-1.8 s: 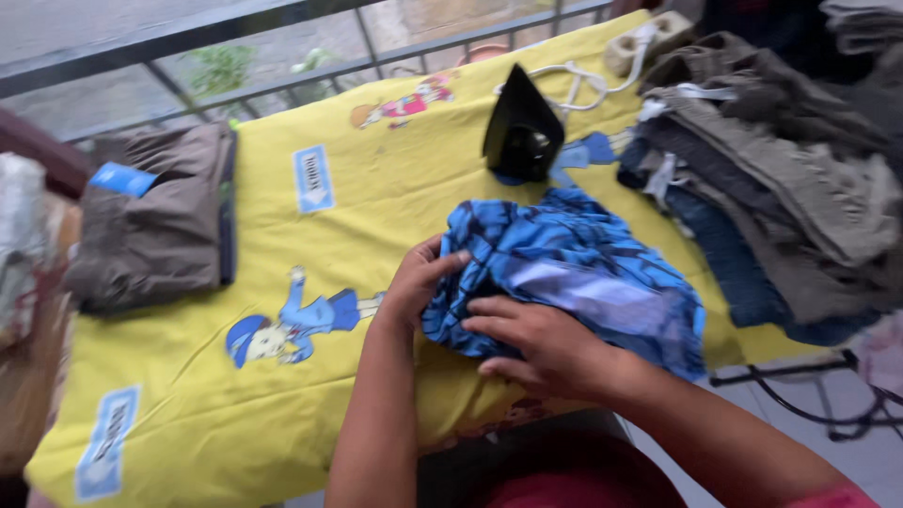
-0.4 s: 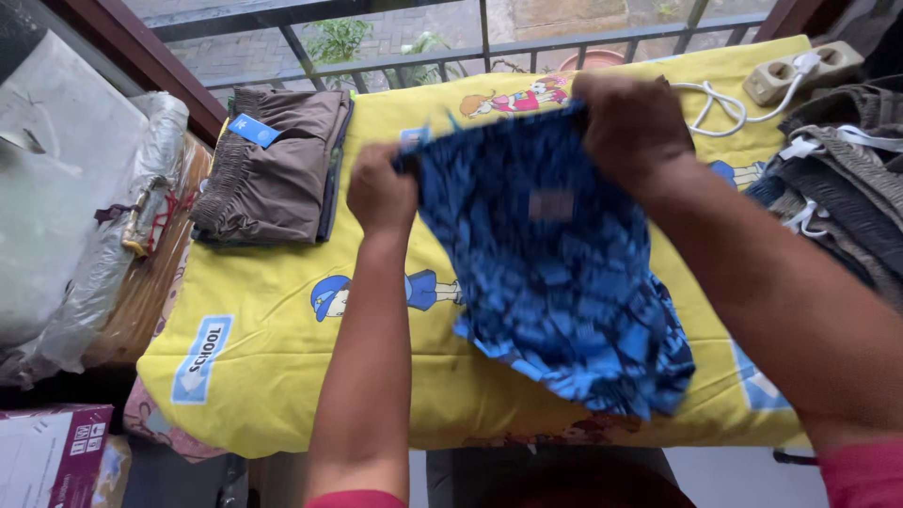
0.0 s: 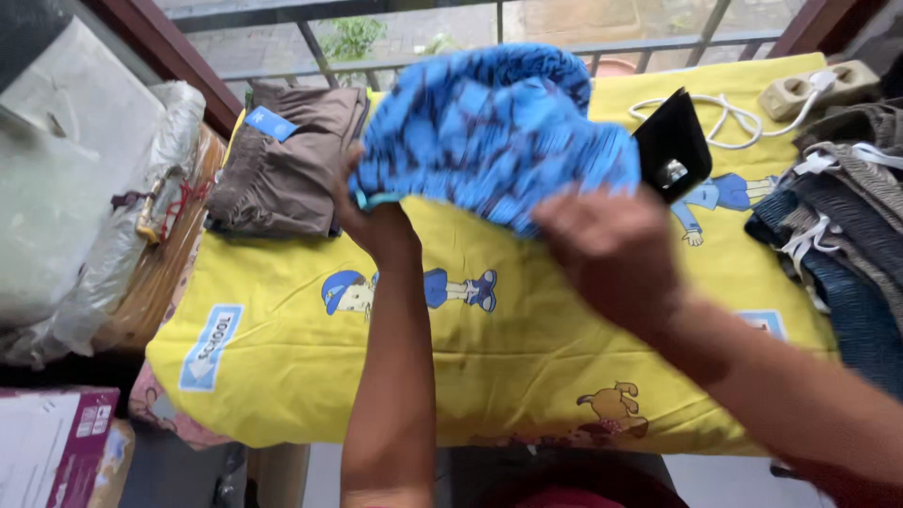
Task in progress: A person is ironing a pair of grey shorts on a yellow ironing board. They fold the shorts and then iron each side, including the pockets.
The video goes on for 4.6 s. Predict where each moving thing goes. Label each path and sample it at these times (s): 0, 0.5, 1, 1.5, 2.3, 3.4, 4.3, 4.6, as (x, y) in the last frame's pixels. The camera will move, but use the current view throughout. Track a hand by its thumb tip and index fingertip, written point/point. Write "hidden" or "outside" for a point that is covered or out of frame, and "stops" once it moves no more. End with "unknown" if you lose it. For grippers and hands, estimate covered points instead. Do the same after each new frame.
blue Nike-print shorts: (487, 138) (468, 231) (445, 237) (536, 202) (508, 225) (485, 254) (490, 242) (496, 241)
left hand: (375, 178)/(357, 155) (390, 254)/(373, 252) (372, 273)/(367, 259) (383, 239)/(364, 229) (349, 248)/(315, 226) (367, 270)/(332, 257) (406, 205)/(349, 169) (507, 305)/(474, 244)
right hand: (562, 223)/(550, 211) (432, 357)/(438, 334) (533, 179)/(505, 192) (652, 226)/(681, 199) (664, 220)/(724, 192) (629, 229)/(651, 238) (603, 245)/(643, 215) (635, 259)/(647, 215)

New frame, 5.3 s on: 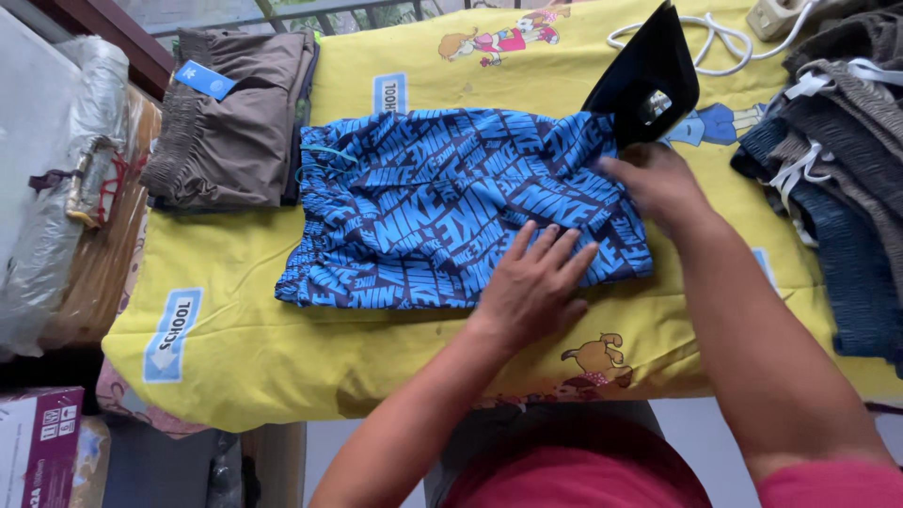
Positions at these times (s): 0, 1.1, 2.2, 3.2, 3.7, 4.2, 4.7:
black corded iron: (646, 82) (646, 82) (630, 126) (601, 227) (584, 248) (517, 256) (464, 238)
left hand: (583, 306)/(595, 246) (481, 220)/(433, 162) (538, 229)/(498, 170) (545, 250)/(499, 184) (530, 228)/(501, 180) (425, 241)/(376, 205) (396, 242)/(355, 206)
right hand: (589, 160)/(610, 158) (527, 196)/(549, 144) (615, 94)/(665, 92) (587, 182)/(632, 176) (567, 216)/(603, 206) (504, 243)/(524, 221) (462, 229)/(481, 205)

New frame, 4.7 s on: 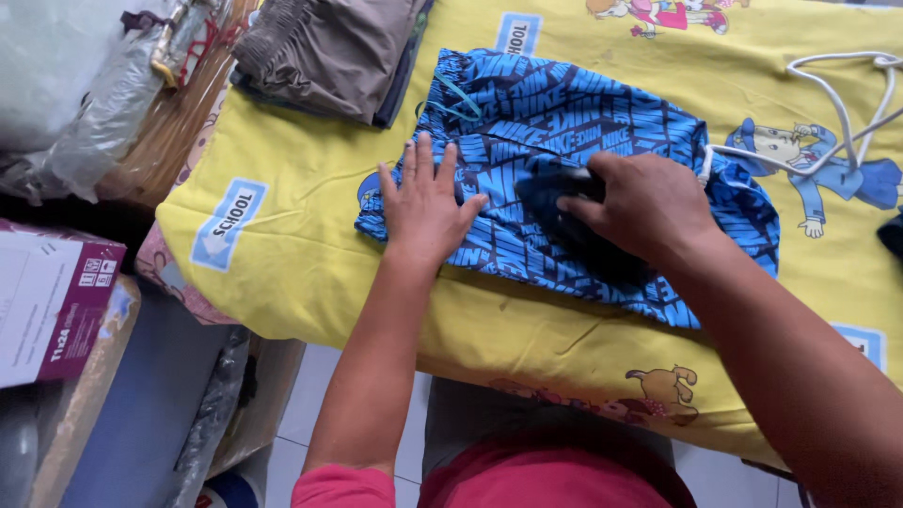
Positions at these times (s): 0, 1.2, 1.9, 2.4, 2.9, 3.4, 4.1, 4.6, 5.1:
black corded iron: (586, 219) (491, 161) (494, 239) (439, 212) (420, 202) (479, 128) (572, 130) (656, 104) (688, 200)
left hand: (483, 198)/(451, 147) (408, 178)/(357, 129) (385, 168)/(356, 127) (294, 183)/(294, 143) (355, 177)/(345, 128) (461, 212)/(435, 156) stops
right hand: (571, 207)/(597, 187) (461, 131)/(498, 127) (485, 224)/(511, 209) (414, 191)/(448, 180) (400, 175)/(437, 160) (459, 101)/(498, 87) (543, 114)/(574, 94) (623, 86)/(681, 60) (671, 158)/(721, 160)

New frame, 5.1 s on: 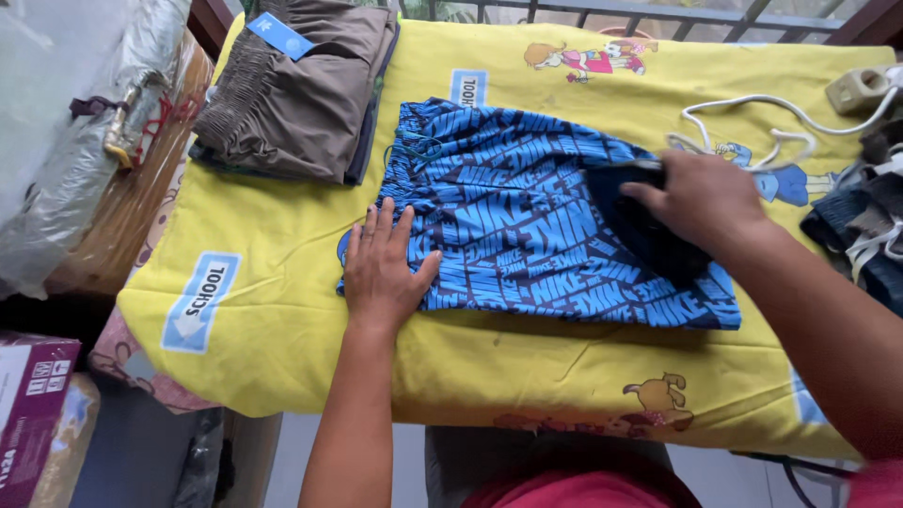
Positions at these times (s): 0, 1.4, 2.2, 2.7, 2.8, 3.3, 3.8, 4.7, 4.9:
black corded iron: (646, 222) (684, 187) (576, 293) (532, 298) (519, 297) (689, 294) (700, 183) (774, 222) (813, 214)
left hand: (436, 254)/(409, 207) (436, 255)/(412, 208) (432, 246)/(405, 206) (379, 225)/(377, 188) (385, 225)/(381, 192) (461, 255)/(441, 196) (653, 326)/(661, 281) (619, 289)/(630, 273) (643, 327)/(635, 305)
right hand: (624, 187)/(666, 184) (653, 165)/(692, 157) (551, 285)/(576, 261) (500, 291)/(517, 263) (484, 297)/(498, 270) (660, 263)/(710, 261) (679, 139)/(722, 135) (756, 176)/(796, 159) (660, 228)/(676, 225)

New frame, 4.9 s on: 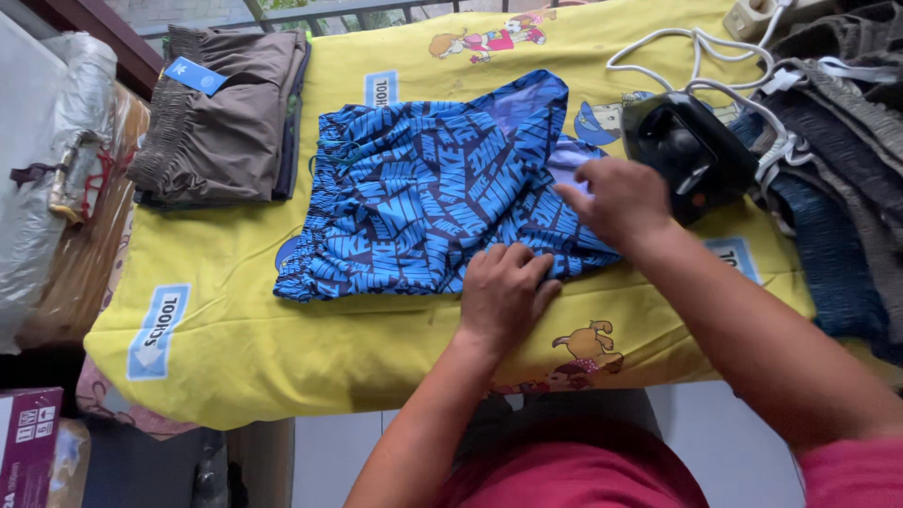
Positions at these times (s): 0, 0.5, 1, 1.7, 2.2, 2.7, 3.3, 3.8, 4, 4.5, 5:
blue Nike-print shorts: (459, 198) (461, 196) (473, 195) (478, 197) (463, 202) stops
black corded iron: (686, 152) (686, 152) (686, 152) (686, 152) (678, 145) (618, 226) (567, 190) (566, 231) (585, 255) (507, 244) (453, 273)
left hand: (561, 282)/(548, 262) (589, 274)/(578, 253) (600, 270)/(619, 266) (631, 301)/(635, 282) (622, 286)/(599, 220) (562, 282)/(531, 230) (558, 285)/(547, 237) (543, 278)/(520, 243) (492, 267)/(477, 234) (355, 231)/(332, 202) (298, 257)/(289, 270)
right hand: (565, 187)/(582, 181) (578, 128)/(569, 125) (594, 97)/(592, 101) (622, 111)/(614, 116) (660, 95)/(699, 89) (591, 217)/(627, 186) (546, 184)/(554, 141) (541, 191)/(577, 181) (567, 222)/(606, 212) (489, 227)/(512, 213) (450, 269)/(438, 241)

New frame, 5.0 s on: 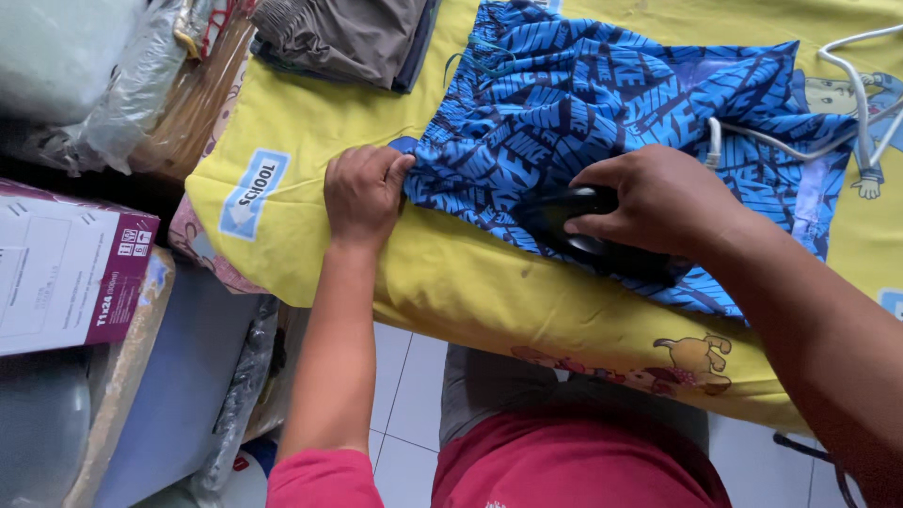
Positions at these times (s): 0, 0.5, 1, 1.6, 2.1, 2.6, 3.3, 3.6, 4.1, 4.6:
black corded iron: (600, 233) (546, 224) (496, 219) (717, 261) (774, 173) (753, 173) (782, 127) (901, 173) (758, 232) (758, 232)
left hand: (415, 158)/(399, 169) (404, 173)/(359, 113) (379, 135)/(357, 107) (670, 228)/(689, 177) (685, 296)/(683, 206) (689, 304)/(717, 226) (762, 348)/(801, 313) (772, 359)/(825, 315) (691, 277)/(699, 235) (757, 325)/(748, 347)
right hand: (581, 225)/(574, 188) (524, 211)/(522, 184) (463, 213)/(475, 189) (693, 229)/(719, 207) (759, 111)/(817, 115) (709, 136)/(750, 120) (745, 93)/(783, 74) (859, 124)/outside (756, 82)/(783, 120) (805, 107)/(823, 109)

